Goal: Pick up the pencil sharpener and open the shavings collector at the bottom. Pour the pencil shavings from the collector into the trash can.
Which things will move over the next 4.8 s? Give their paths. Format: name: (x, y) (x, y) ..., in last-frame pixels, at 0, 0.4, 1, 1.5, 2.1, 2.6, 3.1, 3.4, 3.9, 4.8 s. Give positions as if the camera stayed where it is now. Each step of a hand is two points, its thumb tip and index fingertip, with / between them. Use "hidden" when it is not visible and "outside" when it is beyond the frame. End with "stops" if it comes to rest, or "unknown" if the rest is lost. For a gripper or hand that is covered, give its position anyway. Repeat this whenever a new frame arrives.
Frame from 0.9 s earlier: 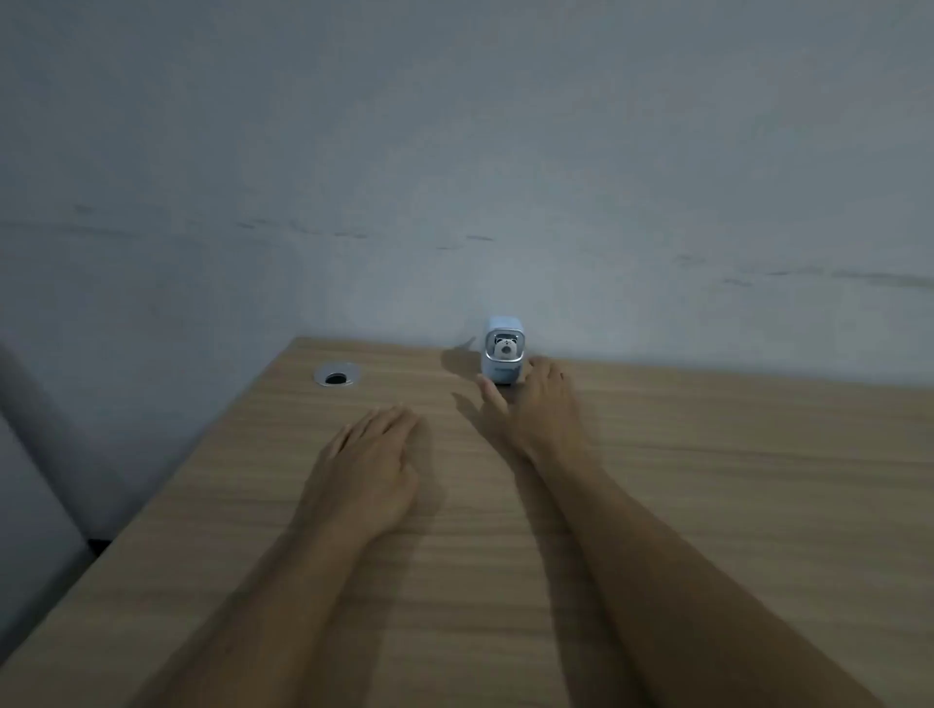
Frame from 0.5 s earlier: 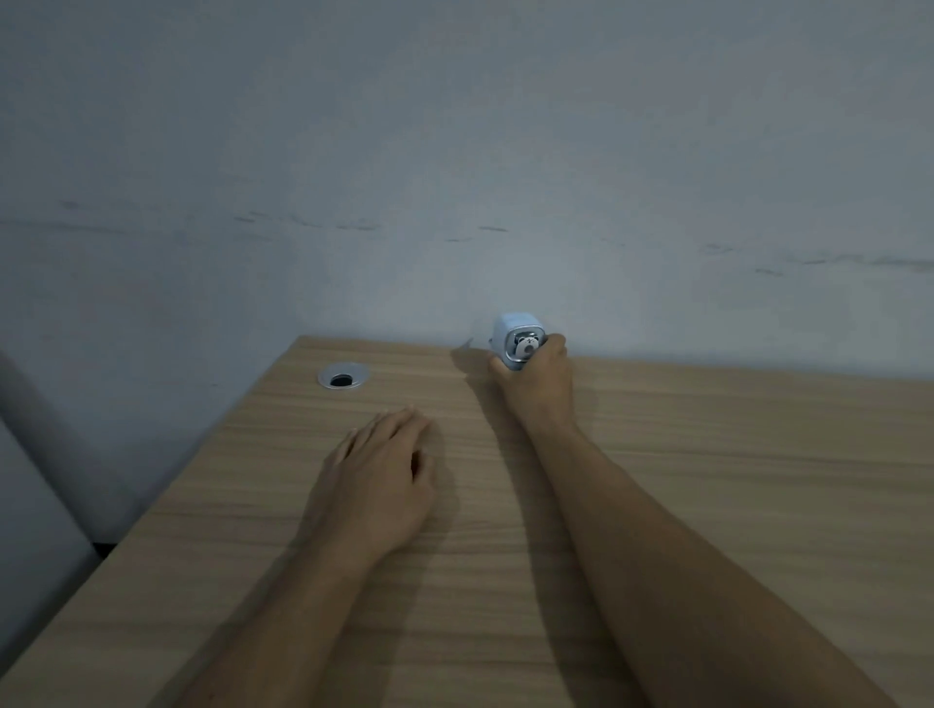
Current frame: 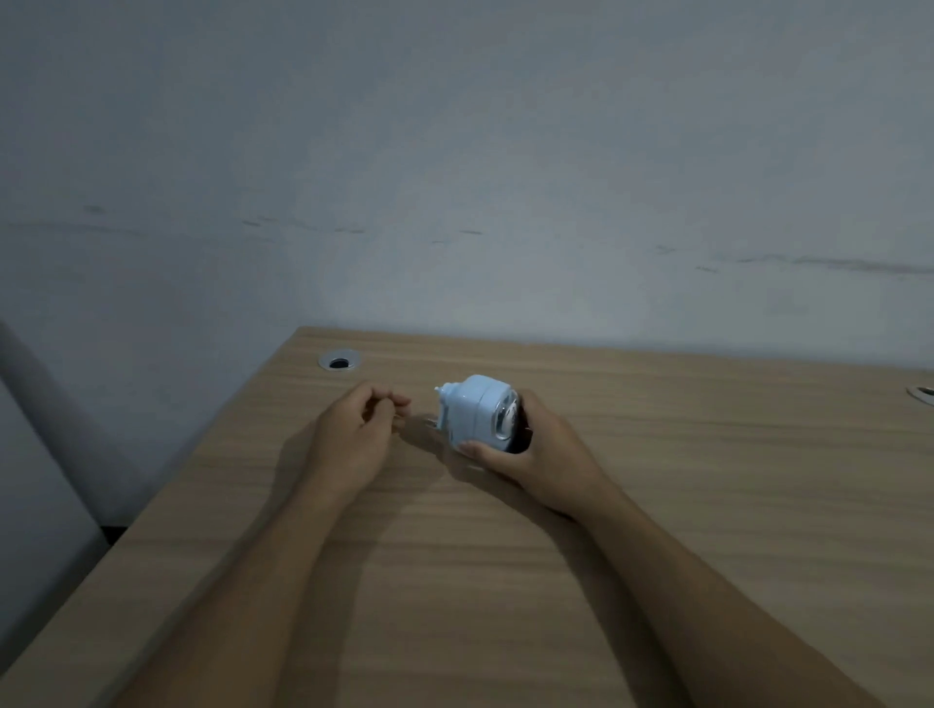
light blue pencil sharpener: (480, 415) (498, 464) (488, 473) (498, 477) (475, 519) (475, 519) hidden hidden hidden hidden
translucent blue shavings collector: hidden hidden hidden (420, 518) (248, 630) outside outside outside outside outside
left hand: (381, 404)/(407, 404) (417, 481)/(442, 497) (468, 514)/(470, 471) (397, 540)/(395, 484) (214, 692)/(218, 587) outside outside outside outside outside
right hand: (465, 448)/(488, 400) (490, 508)/(503, 436) (488, 517)/(486, 430) (496, 526)/(490, 440) (368, 543)/(369, 419) outside outside outside outside outside

